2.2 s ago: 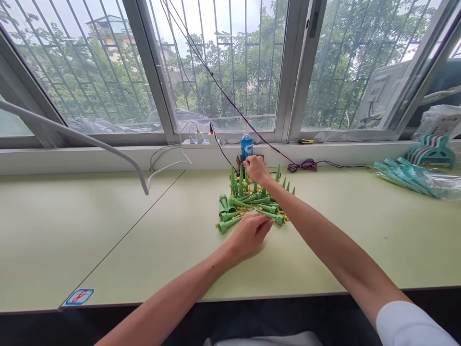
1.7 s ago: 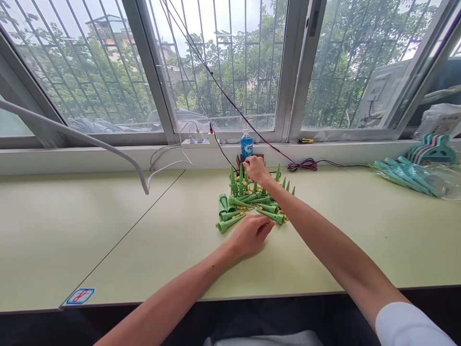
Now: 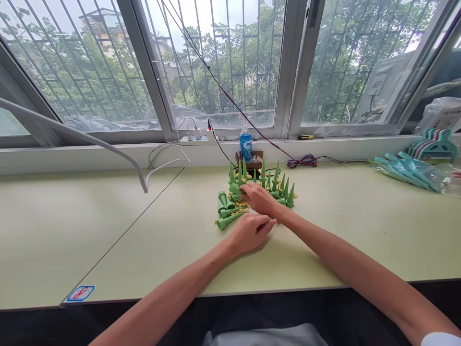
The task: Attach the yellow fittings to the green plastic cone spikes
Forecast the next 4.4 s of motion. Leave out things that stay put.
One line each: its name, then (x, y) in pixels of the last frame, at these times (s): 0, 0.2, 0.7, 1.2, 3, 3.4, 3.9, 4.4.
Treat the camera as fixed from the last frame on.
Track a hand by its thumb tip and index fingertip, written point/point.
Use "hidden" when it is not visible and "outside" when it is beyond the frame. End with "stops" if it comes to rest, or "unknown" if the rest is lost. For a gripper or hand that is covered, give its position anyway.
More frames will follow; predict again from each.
green plastic cone spike: (237, 191) (247, 188) (251, 198) (248, 205) (251, 212) (254, 218) (254, 217) (253, 213)
left hand: (273, 222)/(263, 235) (264, 209)/(261, 223) (250, 195)/(247, 195) (245, 190)/(242, 192) (250, 195)/(246, 200) (256, 200)/(251, 206) stops
right hand: (243, 196)/(240, 193) (254, 196)/(249, 186) (256, 206)/(252, 195) (254, 206)/(251, 197) (254, 208)/(251, 209) (255, 207)/(253, 210) (254, 206)/(253, 210) (257, 199)/(251, 199)

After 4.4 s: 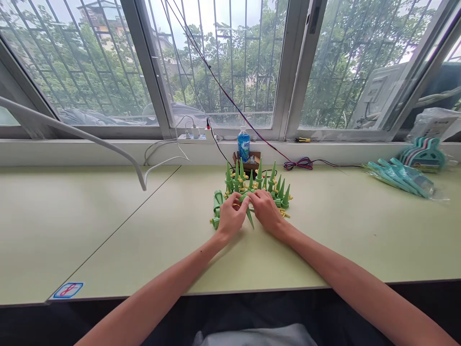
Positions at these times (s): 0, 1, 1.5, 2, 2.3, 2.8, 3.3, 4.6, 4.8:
green plastic cone spike: (249, 213) (252, 215) (252, 229) stops
left hand: (250, 198)/(245, 205) (251, 198)/(246, 211) (253, 212)/(246, 218) (251, 199)/(249, 208) (253, 201)/(252, 207) (246, 196)/(246, 204) (247, 196)/(246, 206) (252, 206)/(252, 206) (253, 209)/(253, 208)
right hand: (253, 200)/(247, 200) (255, 199)/(248, 197) (258, 198)/(252, 195) (255, 200)/(252, 196) (254, 202)/(250, 198) (250, 203)/(249, 194) (252, 201)/(249, 194) (261, 193)/(260, 198) (261, 193)/(260, 198)

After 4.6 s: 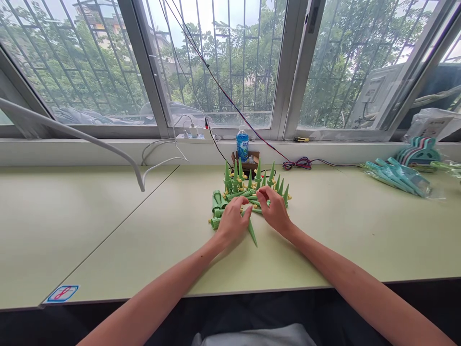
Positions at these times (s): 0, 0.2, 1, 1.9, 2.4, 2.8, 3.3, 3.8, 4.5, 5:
green plastic cone spike: (251, 229) (251, 228) (248, 227) (248, 217) (248, 218) (248, 218) (250, 217) (249, 208) (249, 203) (249, 196)
small yellow fitting: hidden hidden hidden (248, 203) (248, 203) (248, 203) (251, 200) (253, 198) (253, 198) (256, 195)
left hand: (251, 206)/(250, 206) (252, 209)/(251, 208) (248, 208)/(250, 210) (245, 202)/(246, 203) (246, 202)/(247, 204) (247, 202)/(247, 203) (248, 205)/(251, 201) (251, 205)/(254, 199) (250, 206)/(253, 201) (243, 193)/(243, 197)
right hand: (259, 193)/(258, 198) (259, 193)/(258, 198) (259, 194)/(258, 199) (251, 203)/(251, 209) (251, 203)/(251, 209) (251, 203)/(251, 209) (252, 200)/(254, 207) (253, 198)/(256, 205) (254, 197)/(256, 204) (257, 195)/(259, 201)

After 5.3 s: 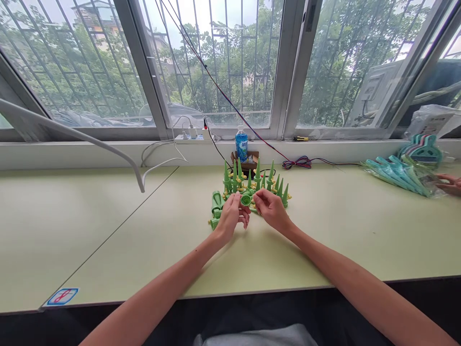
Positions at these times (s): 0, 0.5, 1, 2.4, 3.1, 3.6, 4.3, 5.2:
green plastic cone spike: (246, 200) (249, 204) (250, 205) (247, 200) (249, 202) (252, 207) (251, 209) (248, 202)
left hand: (242, 193)/(244, 201) (247, 197)/(247, 201) (251, 203)/(249, 197) (244, 193)/(245, 204) (247, 195)/(247, 205) (253, 201)/(247, 200) (254, 205)/(248, 198) (243, 192)/(249, 219)

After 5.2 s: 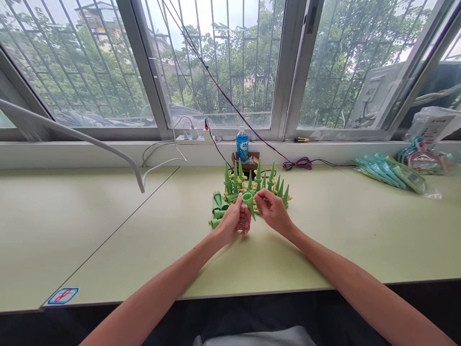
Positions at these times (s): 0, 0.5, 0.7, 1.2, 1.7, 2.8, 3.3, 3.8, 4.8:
left hand: (243, 193)/(249, 220) (244, 193)/(255, 217) (245, 194)/(256, 217) (250, 196)/(254, 213) (256, 204)/(249, 212) (256, 207)/(258, 199) (260, 209)/(258, 197) (246, 197)/(243, 212) (249, 195)/(249, 206)

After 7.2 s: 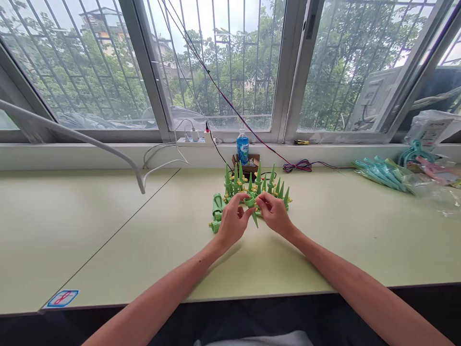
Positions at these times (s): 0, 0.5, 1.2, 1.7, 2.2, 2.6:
left hand: (255, 208)/(250, 201) (257, 208)/(251, 198) (245, 195)/(246, 205) (249, 197)/(249, 204) (255, 207)/(252, 197) (253, 210)/(255, 196)

